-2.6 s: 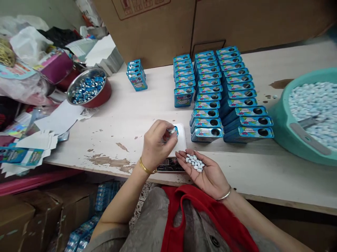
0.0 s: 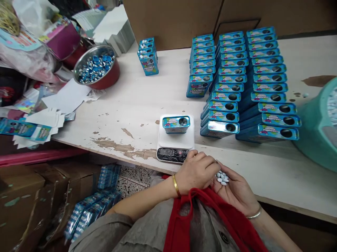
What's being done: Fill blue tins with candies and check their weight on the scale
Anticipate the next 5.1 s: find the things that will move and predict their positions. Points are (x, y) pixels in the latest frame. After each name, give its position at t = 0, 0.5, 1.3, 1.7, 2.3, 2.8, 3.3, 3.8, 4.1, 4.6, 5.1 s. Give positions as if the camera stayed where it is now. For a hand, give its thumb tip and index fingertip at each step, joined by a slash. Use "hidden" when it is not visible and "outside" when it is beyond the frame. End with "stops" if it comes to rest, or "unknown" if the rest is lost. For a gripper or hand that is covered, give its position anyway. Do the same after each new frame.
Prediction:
blue candy tin: (176, 124) (176, 124) (176, 124) (176, 124) (176, 124) (175, 122) (191, 87) (194, 91) stops
blue candy tin: (150, 65) (150, 65) (150, 65) (150, 65) (150, 65) (150, 65) (150, 65) (146, 59) (171, 107) (177, 124) (177, 124)
handful of white candies: (222, 178) (217, 171) (222, 168) (221, 161) (221, 160) (215, 167) (219, 163) (218, 158) (219, 161) (222, 178) (219, 179)
left hand: (217, 173)/(214, 171) (182, 122)/(180, 116) (162, 106)/(163, 103) (198, 114)/(193, 112) (194, 99)/(193, 100) (180, 125)/(183, 109) (191, 84)/(192, 69) (149, 61)/(150, 61) (175, 105)/(169, 104) (216, 175)/(215, 165) (213, 174)/(214, 171)
right hand: (215, 164)/(215, 160) (213, 161)/(204, 155) (217, 159)/(208, 155) (216, 152)/(208, 148) (217, 153)/(210, 148) (210, 157)/(203, 154) (211, 152)/(204, 150) (211, 148)/(208, 146) (213, 152)/(207, 149) (218, 161)/(212, 159) (211, 164)/(211, 160)

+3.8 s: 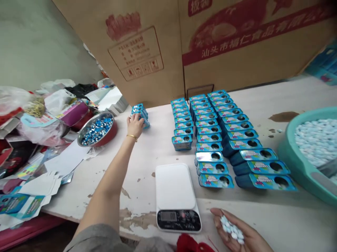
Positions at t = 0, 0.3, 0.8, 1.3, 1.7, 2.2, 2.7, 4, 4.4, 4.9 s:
blue candy tin: (141, 120) (167, 164) (176, 181) stops
handful of white candies: (232, 230) (235, 236) outside outside (226, 245) (215, 223) (237, 234) (231, 231) (233, 237) outside
left hand: (143, 124)/(144, 123) (169, 168)/(164, 166) outside/(232, 245) outside/(235, 251) (217, 238)/(218, 237) (181, 190)/(185, 188) (146, 187)/(146, 184) (173, 206)/(177, 203) (176, 200)/(179, 197) (227, 248)/(232, 246)
right hand: (220, 214)/(215, 208) (223, 220)/(215, 214) (233, 235)/(224, 235) (228, 239)/(224, 233) (214, 219)/(210, 216) (208, 206)/(197, 201) (229, 216)/(218, 208) (223, 215)/(212, 208) (223, 218)/(213, 211) (229, 238)/(225, 234)

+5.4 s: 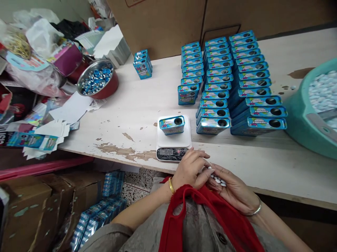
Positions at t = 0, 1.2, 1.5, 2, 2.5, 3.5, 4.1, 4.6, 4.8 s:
blue candy tin: (172, 125) (172, 110) (182, 99) (184, 101) stops
blue candy tin: (143, 69) (143, 69) (143, 69) (137, 64) (141, 110) (146, 126) stops
handful of white candies: (218, 180) (211, 156) (197, 146) (170, 139) (187, 145) (188, 164) (176, 147) (174, 146) (176, 149)
white digital scale: (174, 139) (174, 139) (171, 137) (149, 135) (152, 136) stops
left hand: (214, 173)/(211, 169) (174, 112)/(175, 102) (184, 102)/(185, 90) (140, 65)/(139, 59) (141, 105)/(137, 105) (185, 164)/(186, 161) (170, 147)/(174, 145) (143, 121)/(145, 119) (141, 121)/(145, 119)
right hand: (211, 168)/(209, 170) (204, 143)/(197, 144) (191, 133)/(186, 132) (163, 126)/(161, 127) (181, 136)/(180, 140) (180, 152)/(178, 153) (170, 136)/(167, 134) (170, 136)/(163, 135) (172, 139)/(165, 138)

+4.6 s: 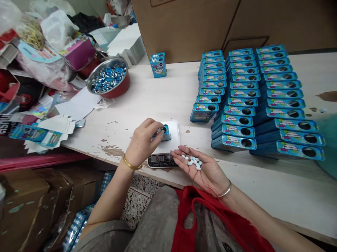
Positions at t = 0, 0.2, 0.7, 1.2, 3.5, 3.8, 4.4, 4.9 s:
blue candy tin: (158, 68) (158, 68) (158, 68) (158, 68) (154, 61) (158, 82) (162, 130) (162, 130)
handful of white candies: (193, 162) (194, 165) (208, 184) (209, 186) hidden (212, 160) (213, 181) (216, 185)
left hand: (162, 131)/(165, 129) (160, 132)/(164, 130) (205, 178)/(202, 180) (203, 181)/(201, 183) (156, 61)/(157, 59) (160, 81)/(158, 82) (203, 170)/(200, 157) (209, 180)/(207, 178)
right hand: (188, 150)/(181, 147) (190, 153)/(182, 151) (198, 170)/(196, 168) (199, 174)/(195, 171) unknown

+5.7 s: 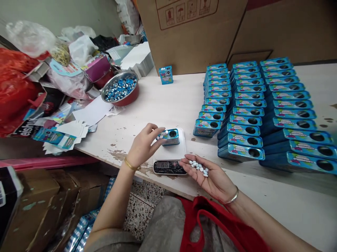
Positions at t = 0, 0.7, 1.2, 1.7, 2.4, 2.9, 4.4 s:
blue candy tin: (168, 137) (168, 137) (168, 137) (168, 137) (168, 137) (169, 136) (208, 131)
blue candy tin: (166, 75) (166, 75) (166, 75) (166, 75) (166, 75) (166, 75) (165, 90)
handful of white candies: (199, 168) (177, 153) (174, 151) (184, 155) (215, 178) (210, 178) (215, 167)
left hand: (165, 139)/(166, 129) (164, 137)/(165, 139) (164, 137)/(165, 139) (171, 141)/(170, 139) (161, 131)/(162, 126) (171, 143)/(170, 133) (167, 87)/(165, 87)
right hand: (194, 157)/(188, 156) (173, 143)/(167, 144) (170, 143)/(165, 142) (181, 146)/(175, 145) (208, 167)/(200, 162) (204, 167)/(197, 166) (206, 155)/(202, 159)

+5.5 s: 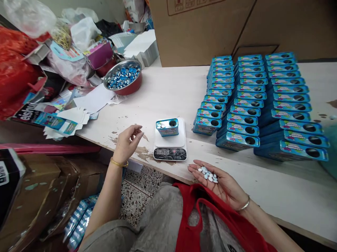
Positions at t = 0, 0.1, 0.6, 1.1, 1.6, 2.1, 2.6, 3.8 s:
left hand: (143, 134)/(143, 129) (145, 133)/(145, 127) (148, 131)/(149, 127) (147, 136)/(147, 133) (145, 138)/(145, 137) (146, 141)/(146, 139) (147, 141)/(148, 140) (154, 138)/(153, 127)
right hand: (203, 168)/(196, 162) (202, 166)/(196, 160) (170, 120)/(168, 120) (167, 121)/(163, 121) (174, 115)/(170, 113) (167, 120)/(164, 119) (165, 119)/(161, 116) (166, 118)/(169, 121)

